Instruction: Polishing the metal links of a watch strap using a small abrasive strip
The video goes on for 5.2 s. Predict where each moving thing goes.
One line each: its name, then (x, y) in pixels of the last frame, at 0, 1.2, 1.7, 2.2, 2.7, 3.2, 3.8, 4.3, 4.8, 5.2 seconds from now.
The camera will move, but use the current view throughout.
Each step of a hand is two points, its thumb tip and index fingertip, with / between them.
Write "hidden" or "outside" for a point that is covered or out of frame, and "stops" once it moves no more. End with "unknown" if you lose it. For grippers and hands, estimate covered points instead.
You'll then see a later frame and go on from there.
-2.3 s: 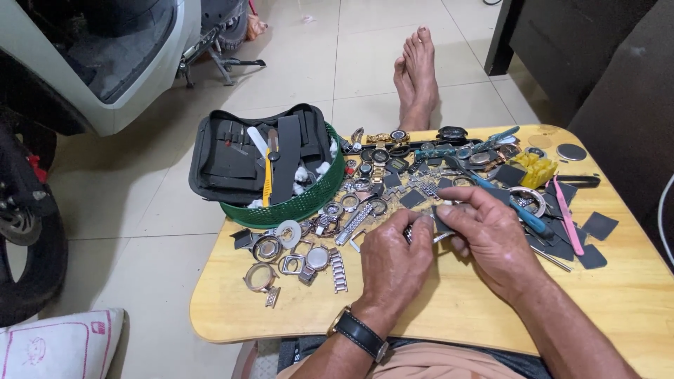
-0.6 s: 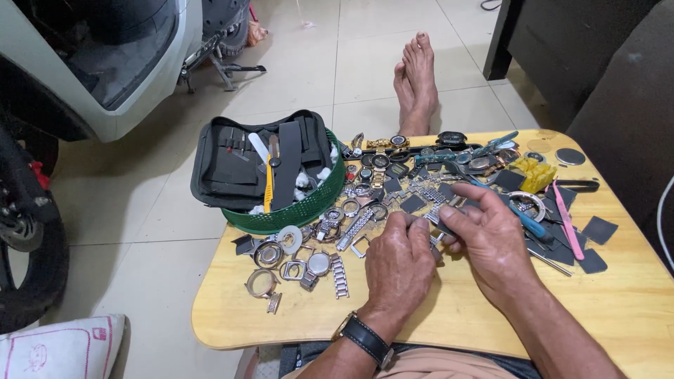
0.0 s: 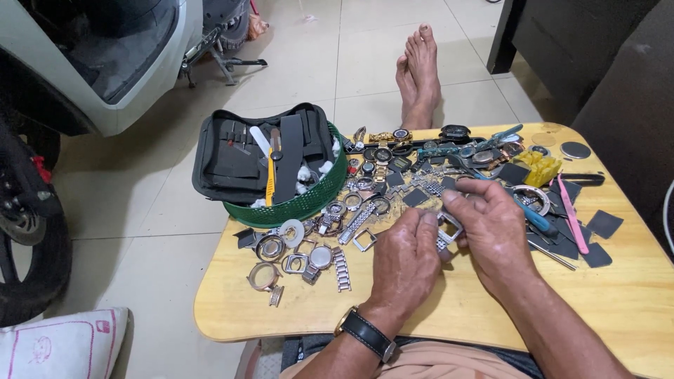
small dark abrasive strip: (451, 204) (450, 208) (445, 217) (445, 219) (452, 209) (452, 223) (454, 225) (444, 216) (448, 213) (447, 208)
left hand: (433, 220)/(439, 230) (427, 220)/(431, 226) (425, 218)/(430, 226) (420, 215)/(427, 223) (424, 216)/(431, 223) (426, 218)/(434, 229) (424, 214)/(424, 241) (426, 219)/(431, 235) (418, 216)/(425, 223) (432, 223)/(440, 221)
right hand: (449, 201)/(455, 184) (447, 202)/(451, 188) (445, 212)/(454, 185) (443, 212)/(450, 184) (450, 205)/(458, 185) (451, 211)/(447, 189) (454, 216)/(435, 202) (446, 208)/(446, 196) (448, 208)/(454, 193) (448, 204)/(456, 192)

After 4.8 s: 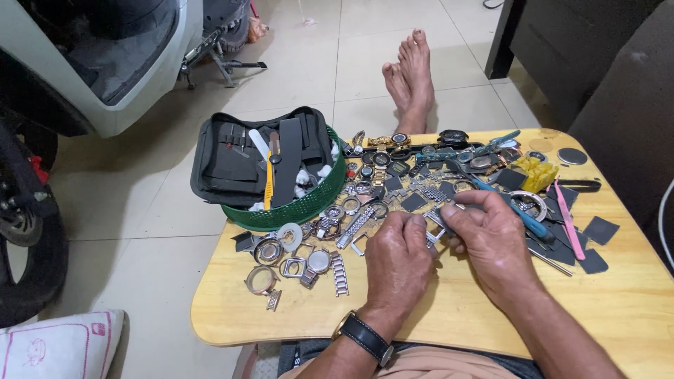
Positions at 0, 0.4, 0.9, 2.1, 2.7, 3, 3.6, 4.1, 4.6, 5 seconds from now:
left hand: (418, 221)/(425, 228) (432, 228)/(440, 227) (421, 220)/(430, 225) (416, 219)/(427, 224) (421, 220)/(432, 228) (422, 220)/(431, 227) (428, 223)/(437, 228) (420, 219)/(429, 223) (424, 220)/(433, 224) (428, 222)/(434, 228)
right hand: (448, 214)/(454, 199) (448, 210)/(456, 198) (449, 215)/(458, 196) (446, 216)/(456, 193) (445, 209)/(457, 192) (452, 204)/(458, 198) (452, 202)/(466, 192) (450, 209)/(459, 198) stops

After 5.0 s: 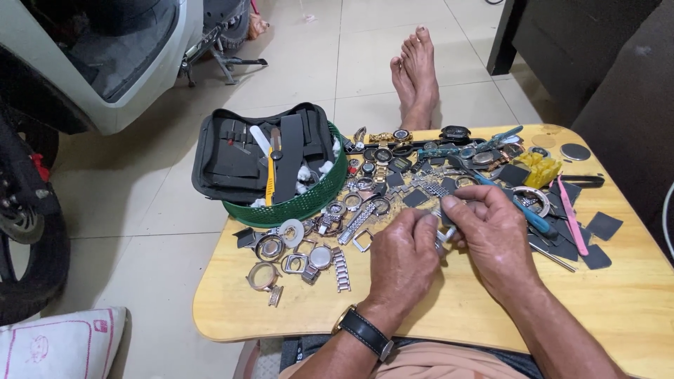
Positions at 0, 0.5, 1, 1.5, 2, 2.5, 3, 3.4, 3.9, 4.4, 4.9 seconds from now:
small dark abrasive strip: (448, 211) (452, 218) (448, 215) (454, 213) (451, 219) (448, 222) (452, 214) (441, 216) (446, 226) stops
left hand: (427, 218)/(432, 223) (427, 220)/(432, 227) (423, 219)/(428, 225) (426, 219)/(430, 226) (429, 221)/(434, 231) (424, 219)/(429, 229) (422, 214)/(428, 222) (422, 216)/(431, 225) (415, 213)/(428, 225) (419, 214)/(430, 225) (414, 213)/(424, 222)
right hand: (448, 204)/(456, 194) (452, 211)/(455, 194) (450, 209)/(453, 194) (454, 205)/(457, 193) (451, 209)/(451, 194) (447, 213)/(448, 189) (453, 200)/(461, 193) (440, 204)/(454, 194) (435, 212)/(448, 192) (431, 213)/(446, 195) (434, 214)/(442, 195)

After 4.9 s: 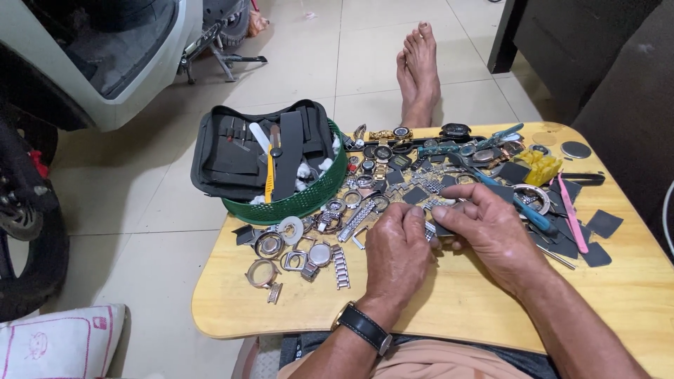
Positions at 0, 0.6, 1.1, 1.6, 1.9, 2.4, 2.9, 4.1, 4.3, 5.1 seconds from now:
small dark abrasive strip: (442, 224) (444, 221) (438, 224) (449, 208) (451, 207) (438, 222) (436, 220) (449, 224) (437, 229) (443, 206)
left hand: (413, 210)/(423, 219) (418, 221)/(431, 210) (420, 219)/(429, 220) (420, 216)/(432, 225) (432, 217)/(438, 226) (427, 215)/(433, 226) (421, 212)/(434, 223) (427, 216)/(427, 208) (416, 211)/(412, 205) (423, 214)/(417, 203)
right hand: (433, 211)/(441, 192) (440, 208)/(450, 190) (429, 211)/(450, 189) (453, 196)/(462, 188) (454, 199)/(458, 189) (439, 216)/(455, 192) (440, 211)/(457, 190) (450, 216)/(437, 199) (438, 215)/(438, 195) (443, 202)/(449, 193)

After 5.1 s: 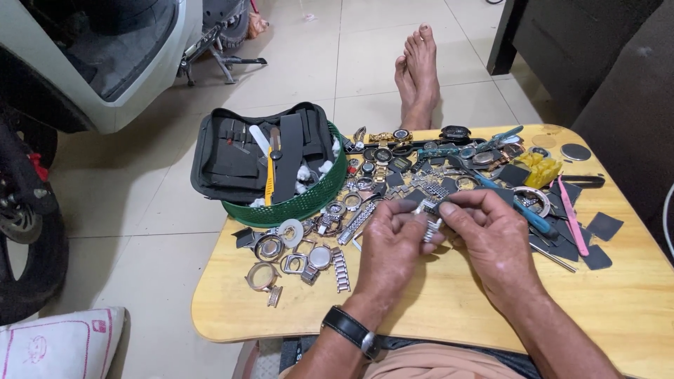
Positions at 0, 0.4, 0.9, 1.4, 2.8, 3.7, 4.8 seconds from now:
left hand: (422, 217)/(417, 206) (421, 218)/(428, 210) (436, 228)/(432, 209) (429, 222)/(423, 205) (436, 236)/(442, 221) (429, 221)/(434, 213) (446, 229)/(440, 223)
right hand: (443, 205)/(449, 196) (433, 205)/(440, 207) (443, 203)/(455, 200) (443, 206)/(449, 194) (451, 212)/(457, 213) (442, 218)/(447, 219) (453, 206)/(466, 197)

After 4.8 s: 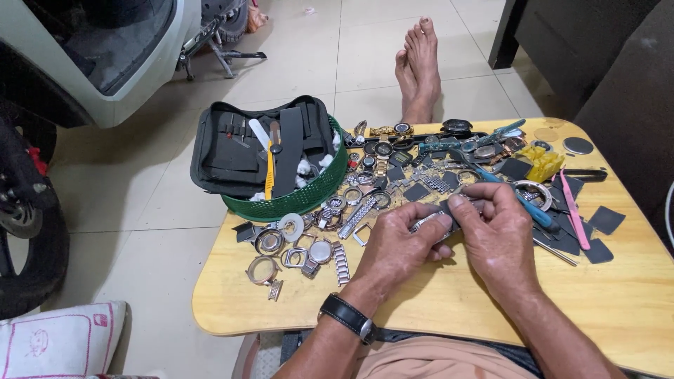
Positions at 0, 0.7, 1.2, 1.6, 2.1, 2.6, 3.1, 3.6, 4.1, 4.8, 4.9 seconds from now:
silver square watch case with metal link strap: (433, 222) (440, 218) (442, 220) (444, 220) (443, 220) (450, 223) (444, 218) (443, 227) stops
left hand: (447, 223)/(441, 218) (433, 213)/(439, 215) (434, 218)/(440, 219) (434, 221)/(441, 223) (434, 221)/(440, 219) (443, 225)/(448, 232) (435, 219)/(443, 221) (438, 226)/(455, 220) (435, 237)/(449, 209) (437, 236)/(455, 216) (436, 236)/(455, 215)
right hand: (454, 200)/(467, 192) (461, 209)/(466, 187) (454, 209)/(463, 185) (458, 206)/(466, 185) (454, 212)/(463, 185) (460, 205)/(465, 186) (457, 206)/(461, 193) (448, 209)/(454, 199) (450, 209)/(455, 208) (448, 204)/(458, 202) (454, 197)/(462, 195)

